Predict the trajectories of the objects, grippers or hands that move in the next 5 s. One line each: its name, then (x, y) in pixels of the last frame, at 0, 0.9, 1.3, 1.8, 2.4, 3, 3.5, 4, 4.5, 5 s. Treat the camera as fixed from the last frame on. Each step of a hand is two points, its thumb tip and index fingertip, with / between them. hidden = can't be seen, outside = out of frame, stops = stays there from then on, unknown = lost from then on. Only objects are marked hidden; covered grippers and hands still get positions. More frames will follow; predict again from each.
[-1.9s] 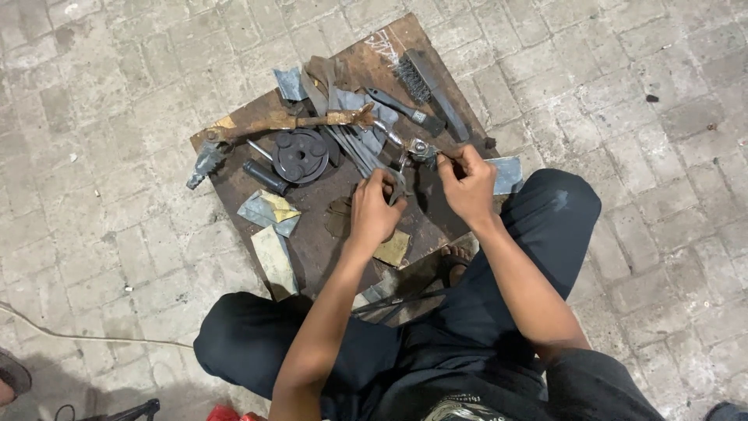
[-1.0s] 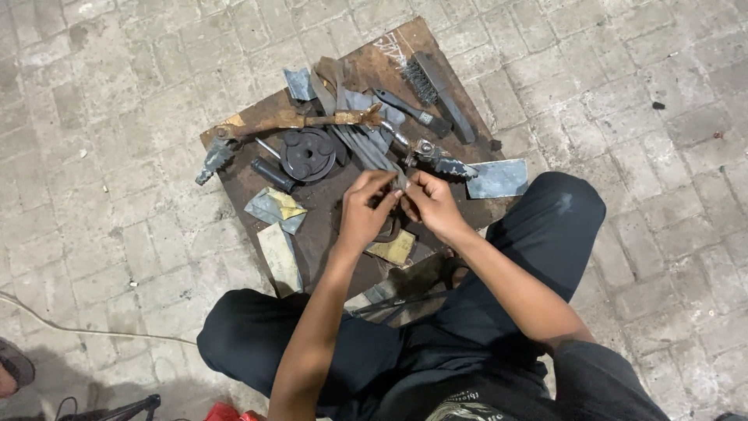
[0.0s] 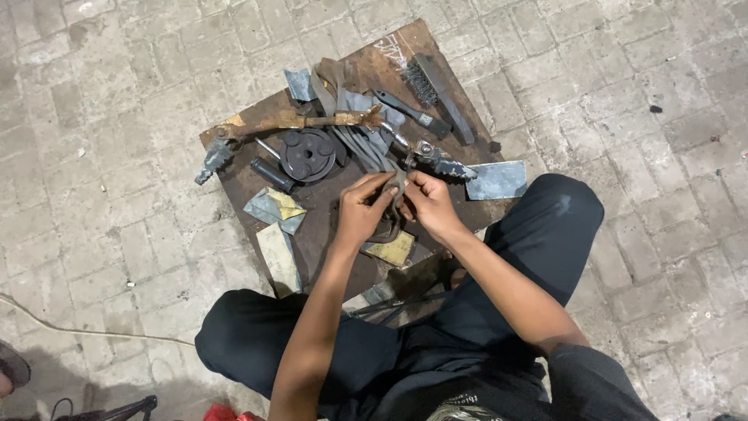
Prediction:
left hand: (393, 185)/(395, 171) (374, 178)/(380, 172) (403, 189)/(401, 177) (410, 184)/(404, 176) (408, 192)/(401, 185) (407, 193)/(400, 194) (400, 218)/(392, 208) stops
right hand: (404, 180)/(396, 190) (394, 194)/(392, 201) (470, 156)/(459, 163) (473, 152)/(460, 158) (464, 151)/(452, 156) (462, 151)/(452, 158) (458, 151)/(448, 160) (404, 195)/(409, 197) (408, 198)/(401, 194) (407, 191)/(407, 189)

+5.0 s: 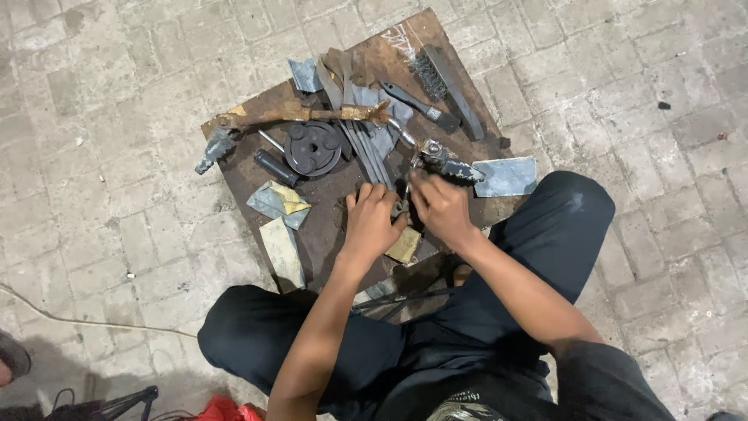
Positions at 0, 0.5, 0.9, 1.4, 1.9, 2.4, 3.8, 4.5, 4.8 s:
right hand: (411, 183)/(411, 181) (410, 183)/(411, 184) (409, 182)/(413, 185) (412, 188)/(417, 194) (410, 185)/(418, 192) (413, 174)/(420, 184) (409, 188)/(414, 191) (413, 171)/(414, 179) (408, 190)/(416, 199)

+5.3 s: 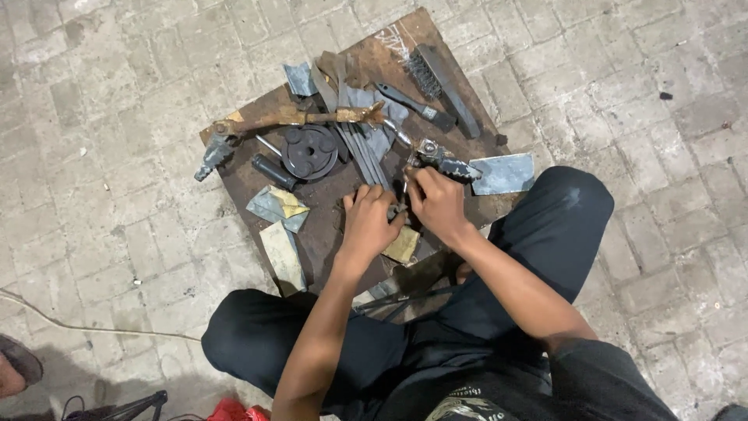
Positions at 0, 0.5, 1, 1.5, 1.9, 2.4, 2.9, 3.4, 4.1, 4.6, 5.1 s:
left hand: (401, 217)/(393, 208) (402, 214)/(393, 207) (401, 215)/(392, 208) (401, 215)/(392, 210) (400, 211)/(393, 207) (399, 189)/(403, 181) (398, 191)/(403, 184) (417, 205)/(415, 170) (420, 226)/(407, 205) (401, 216)/(401, 207) (400, 217)/(401, 196)
right hand: (412, 173)/(411, 180) (409, 180)/(416, 186) (409, 188)/(416, 200) (409, 178)/(415, 186) (408, 190)/(413, 193) (419, 178)/(415, 179) (411, 186)/(407, 192) (457, 154)/(452, 162) (457, 149)/(451, 159) (428, 174)/(427, 173) (417, 181)/(418, 183)

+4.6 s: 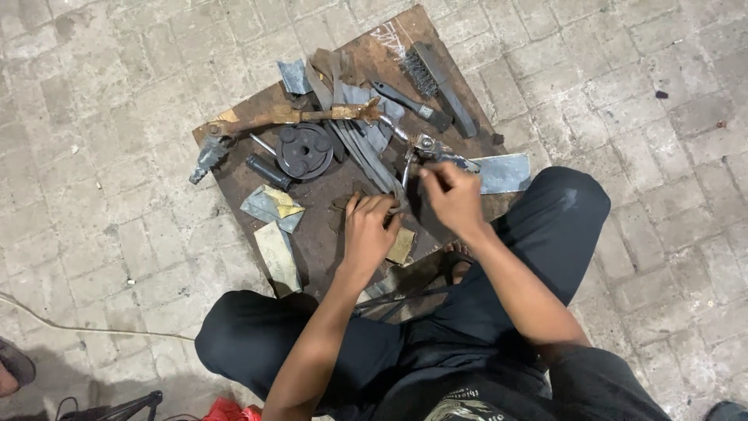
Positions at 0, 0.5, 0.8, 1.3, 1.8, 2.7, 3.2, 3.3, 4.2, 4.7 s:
left hand: (398, 213)/(398, 204) (397, 214)/(398, 193) (396, 214)/(398, 195) (397, 213)/(399, 193) (398, 212)/(398, 194) (397, 209)/(398, 193) (391, 206)/(394, 191) (391, 208)/(394, 194) (414, 176)/(410, 172) (410, 180)/(403, 168)
right hand: (425, 171)/(425, 170) (414, 178)/(415, 180) (412, 187)/(412, 190) (411, 180)/(413, 184) (407, 173)/(408, 173) (409, 174)/(413, 181) (403, 198)/(403, 204) (403, 201)/(403, 206) (445, 173)/(440, 173) (447, 170)/(443, 170)

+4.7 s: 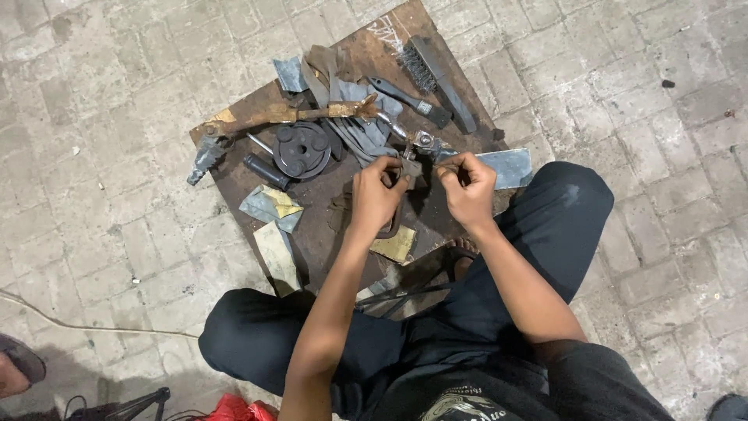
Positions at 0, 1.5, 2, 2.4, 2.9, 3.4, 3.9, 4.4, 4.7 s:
left hand: (407, 178)/(400, 166) (395, 188)/(396, 182) (394, 185)/(395, 176) (389, 185)/(392, 178) (395, 189)/(396, 178) (396, 190)/(395, 181) (395, 190)/(394, 181) (394, 190)/(394, 184) (396, 194)/(395, 187)
right hand: (445, 167)/(441, 168) (424, 172)/(421, 170) (406, 182)/(403, 185) (422, 168)/(415, 168) (411, 182)/(414, 187) (412, 174)/(412, 177) (410, 168)/(408, 169) (407, 179)/(407, 180) (414, 168)/(409, 170)

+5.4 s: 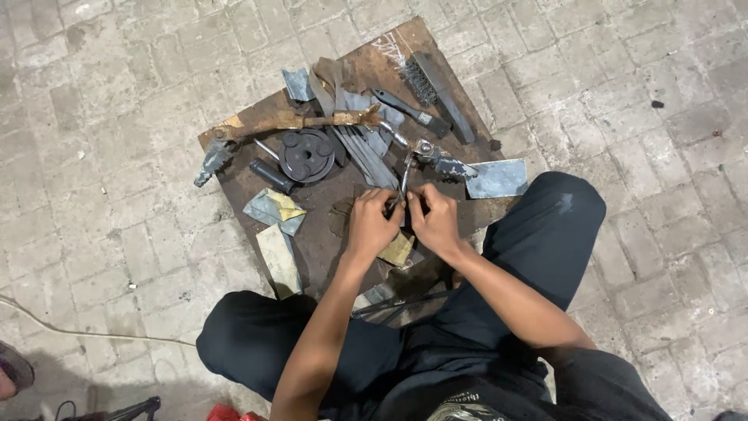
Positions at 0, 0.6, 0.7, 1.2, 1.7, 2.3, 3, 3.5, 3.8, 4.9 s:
right hand: (414, 192)/(411, 198) (414, 178)/(410, 183) (412, 187)/(410, 191) (413, 196)/(411, 200) (412, 200)/(411, 206) (414, 199)/(414, 202) (413, 202)/(414, 211) (406, 227)/(414, 232) (420, 179)/(419, 175) (418, 201)/(418, 201)

